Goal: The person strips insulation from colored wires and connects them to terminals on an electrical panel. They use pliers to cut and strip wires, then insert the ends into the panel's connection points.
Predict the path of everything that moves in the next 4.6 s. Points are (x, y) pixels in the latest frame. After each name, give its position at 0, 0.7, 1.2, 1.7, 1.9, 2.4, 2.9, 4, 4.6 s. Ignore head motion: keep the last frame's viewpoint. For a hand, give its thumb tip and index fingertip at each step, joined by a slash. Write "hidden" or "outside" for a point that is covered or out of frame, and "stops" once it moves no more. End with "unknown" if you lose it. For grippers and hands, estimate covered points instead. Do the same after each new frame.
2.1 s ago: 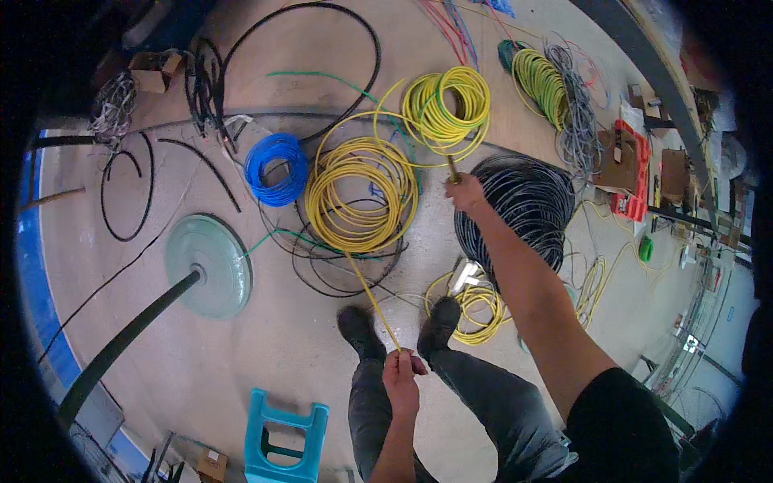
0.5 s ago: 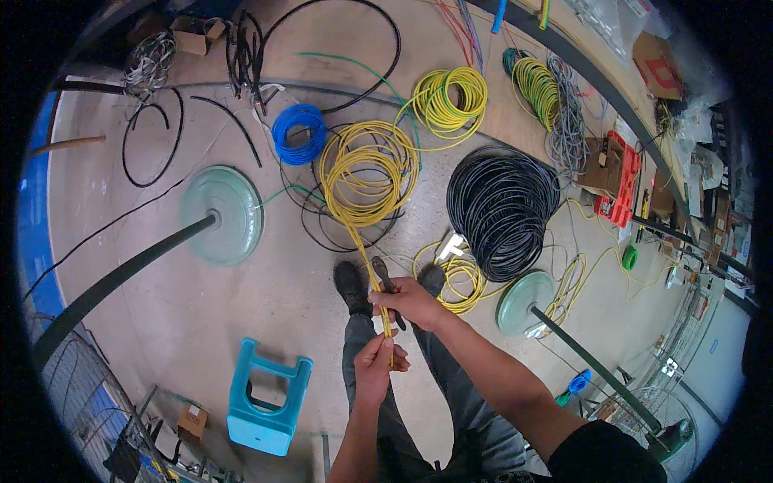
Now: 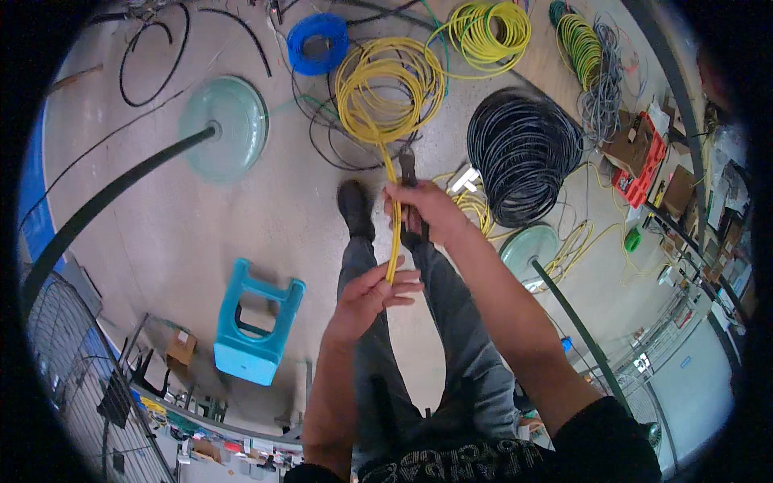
dark cutting pliers: (409, 187) (410, 175) (399, 193) (410, 265) (408, 278) (412, 187) (389, 171) (381, 166) (393, 165)
short thick yellow cable pieces: (396, 217) (393, 205) (387, 214) (384, 229) (386, 236) (379, 241) (385, 238) stops
left hand: (388, 281)/(403, 260) (385, 269)/(392, 252) (390, 288)/(388, 269) (355, 152)/(370, 149) (363, 166)/(375, 162) (369, 190)/(379, 187) (377, 187)/(384, 178) stops
right hand: (391, 187)/(387, 197) (388, 177)/(387, 186) (379, 206)/(381, 213) (394, 276)/(396, 276) (397, 286)/(402, 285) (417, 200)/(416, 191) (408, 172)/(385, 166) (408, 166)/(389, 159) (412, 175)/(410, 166)

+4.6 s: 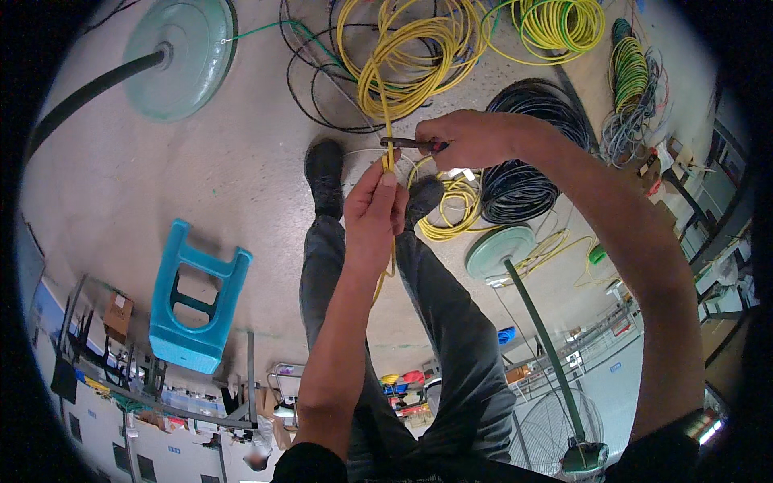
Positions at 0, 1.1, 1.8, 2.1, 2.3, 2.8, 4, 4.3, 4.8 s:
dark cutting pliers: (413, 144) (421, 141) (414, 140) (411, 138) (408, 138) (417, 148) (478, 276) (506, 190) outside
short thick yellow cable pieces: (391, 251) (397, 165) (391, 165) (388, 164) (385, 165) (393, 169) (468, 238) (486, 170) (330, 96)
left hand: (392, 175)/(399, 155) (399, 173)/(404, 150) (394, 174)/(399, 150) (391, 174)/(397, 150) (389, 173)/(395, 150) (393, 175)/(403, 156) (449, 301)/(450, 282) (461, 259)/(459, 259) (364, 149)/(385, 161)
right hand: (441, 168)/(435, 151) (451, 158)/(445, 145) (445, 142)/(419, 137) (444, 138)/(414, 132) (440, 144)/(423, 134) (443, 165)/(443, 154) (456, 280)/(447, 278) (485, 212)/(477, 208) outside

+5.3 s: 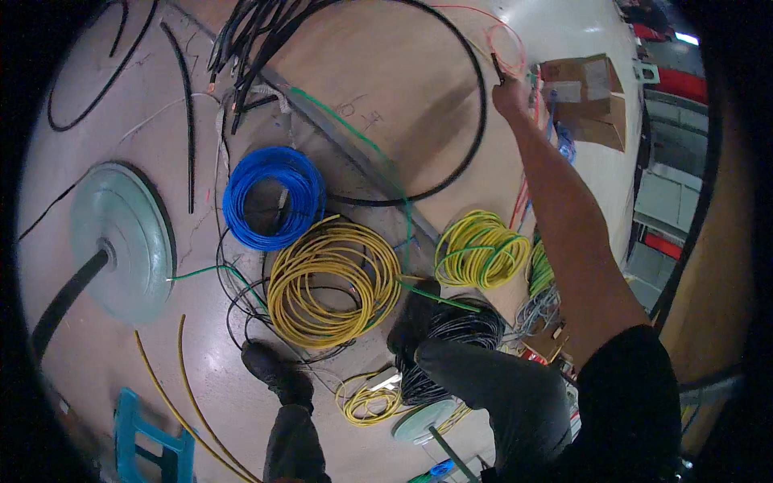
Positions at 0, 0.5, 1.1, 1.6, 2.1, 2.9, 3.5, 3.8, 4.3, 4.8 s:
dark cutting pliers: (499, 70) (481, 64) (458, 84) (347, 469) outside hidden hidden hidden hidden hidden
short thick yellow cable pieces: (188, 417) (179, 394) (213, 396) outside outside hidden hidden hidden hidden hidden
long thin yellow wire: (486, 57) hidden hidden outside outside outside hidden hidden hidden hidden
left hand: (273, 447)/(277, 440) (265, 478)/(257, 466) (277, 470)/(294, 466) outside outside unknown
right hand: (506, 85)/(505, 80) (489, 71)/(486, 62) (450, 87)/(454, 70) (355, 462)/(342, 459) outside unknown

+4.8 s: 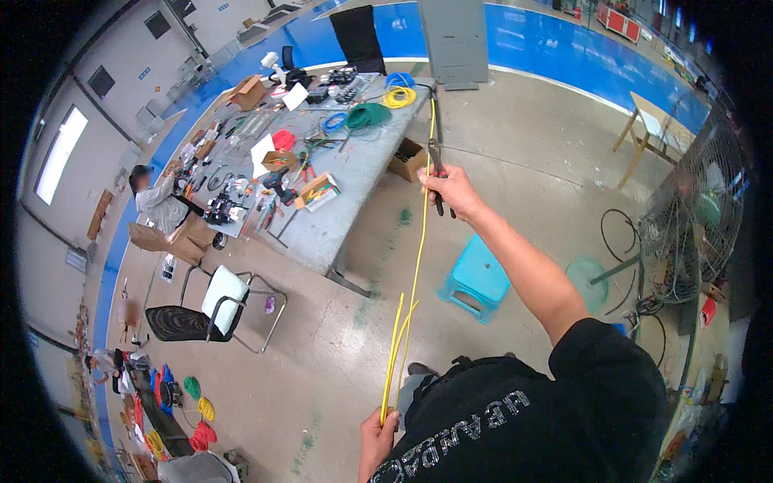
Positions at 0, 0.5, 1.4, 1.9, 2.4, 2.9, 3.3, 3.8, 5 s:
dark cutting pliers: (438, 173) (322, 241) (292, 178) (273, 179) (252, 199) (212, 216) (221, 182) (229, 177) (215, 194)
short thick yellow cable pieces: (394, 356) (282, 330) (225, 234) (260, 202) (216, 188) stops
long thin yellow wire: (422, 242) (312, 258) (281, 205) (267, 202) (249, 211) (222, 200) (220, 185) (223, 185) (212, 194)
left hand: (396, 414)/(398, 418) (315, 384)/(320, 386) (234, 270)/(237, 272) (268, 223)/(269, 223) (236, 234)/(243, 243) (204, 230)/(208, 232) (199, 219)/(200, 224) (199, 215)/(201, 220) (203, 205)/(203, 210)
right hand: (422, 178)/(424, 180) (309, 243)/(313, 246) (285, 178)/(287, 180) (272, 177)/(277, 178) (253, 193)/(257, 193) (206, 219)/(209, 219) (216, 185)/(219, 185) (224, 177)/(228, 177) (207, 198)/(211, 198)

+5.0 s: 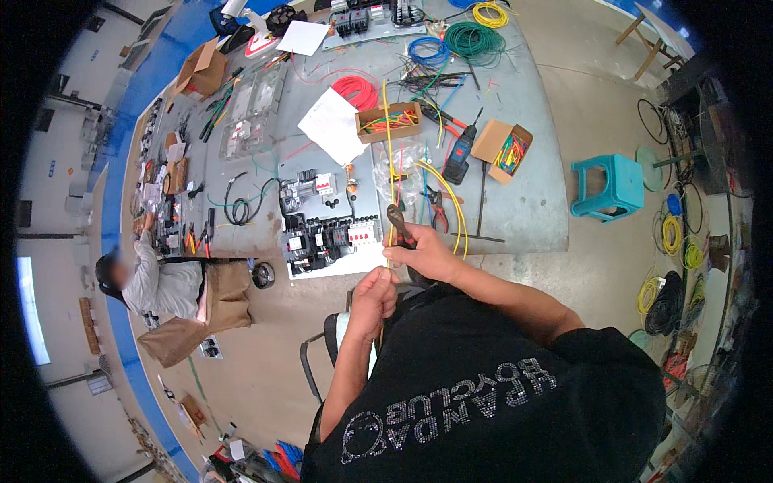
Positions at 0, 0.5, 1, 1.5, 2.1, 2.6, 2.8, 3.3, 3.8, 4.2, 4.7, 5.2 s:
dark cutting pliers: (402, 234) (430, 166) (368, 170) (385, 207) (414, 214) (443, 248) (428, 253) (422, 236) (409, 222) (367, 217) (317, 201) (296, 219)
long thin yellow wire: (391, 239) (378, 254) (298, 247) (290, 264) (307, 256) (282, 175) (325, 198) (302, 199) (292, 193) (282, 181) (277, 187) (266, 208)
thin red wire: (401, 211) (401, 211) (401, 211) (401, 211) (401, 211) (401, 211) (401, 211) (401, 211) (404, 194) (348, 209) (287, 192) (274, 222)
left hand: (386, 271)/(395, 282) (360, 293)/(366, 305) (295, 273)/(304, 277) (282, 274)/(290, 281) (297, 260)/(302, 267) (318, 197)/(318, 195) (322, 199)/(322, 198) (319, 211)/(321, 210) (318, 210)/(319, 209) (306, 198)/(310, 197) (277, 190)/(277, 181) (304, 251)/(316, 255)
right hand: (387, 253)/(389, 247) (405, 179)/(405, 175) (352, 170)/(354, 169) (369, 204)/(373, 201) (399, 209)/(400, 212) (435, 238)/(434, 242) (415, 248)/(418, 251) (409, 240)/(418, 244) (401, 227)/(410, 227) (359, 230)/(363, 231) (306, 216)/(311, 218) (293, 235)/(298, 233)

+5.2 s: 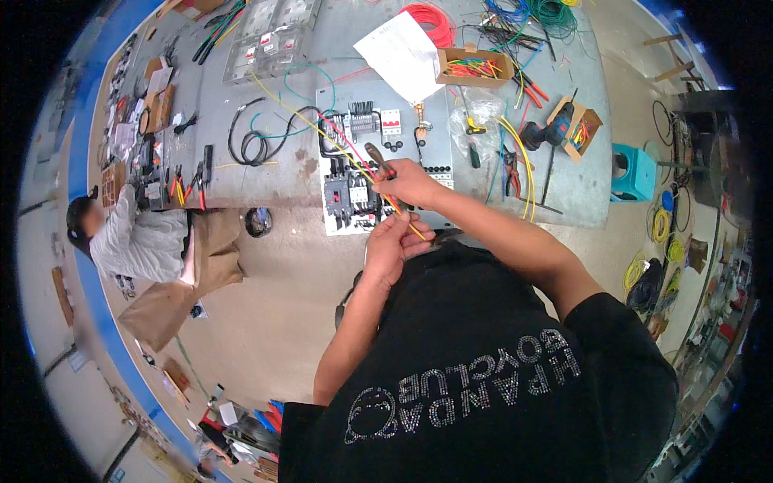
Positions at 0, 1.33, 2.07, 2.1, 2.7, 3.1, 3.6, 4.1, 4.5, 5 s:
dark cutting pliers: (382, 165) (457, 206) (481, 198) (482, 199) (480, 192) (487, 189) stops
long thin yellow wire: (338, 147) (356, 141) (345, 141) stops
thin red wire: (366, 169) (393, 172) (424, 159) (422, 158) (422, 164) (428, 159) (424, 159) (428, 158) stops
left hand: (404, 212)/(417, 217) (436, 207)/(442, 209) (410, 203)/(414, 205) (409, 203)/(414, 205) (402, 205)/(408, 208) stops
right hand: (376, 186)/(381, 184) (447, 217)/(449, 220) (470, 200)/(472, 203) (471, 200)/(472, 203) (470, 194)/(473, 199) (476, 187)/(476, 192) (476, 186)/(477, 191) (480, 187)/(478, 192) (481, 184)/(477, 194) (482, 181)/(477, 194)

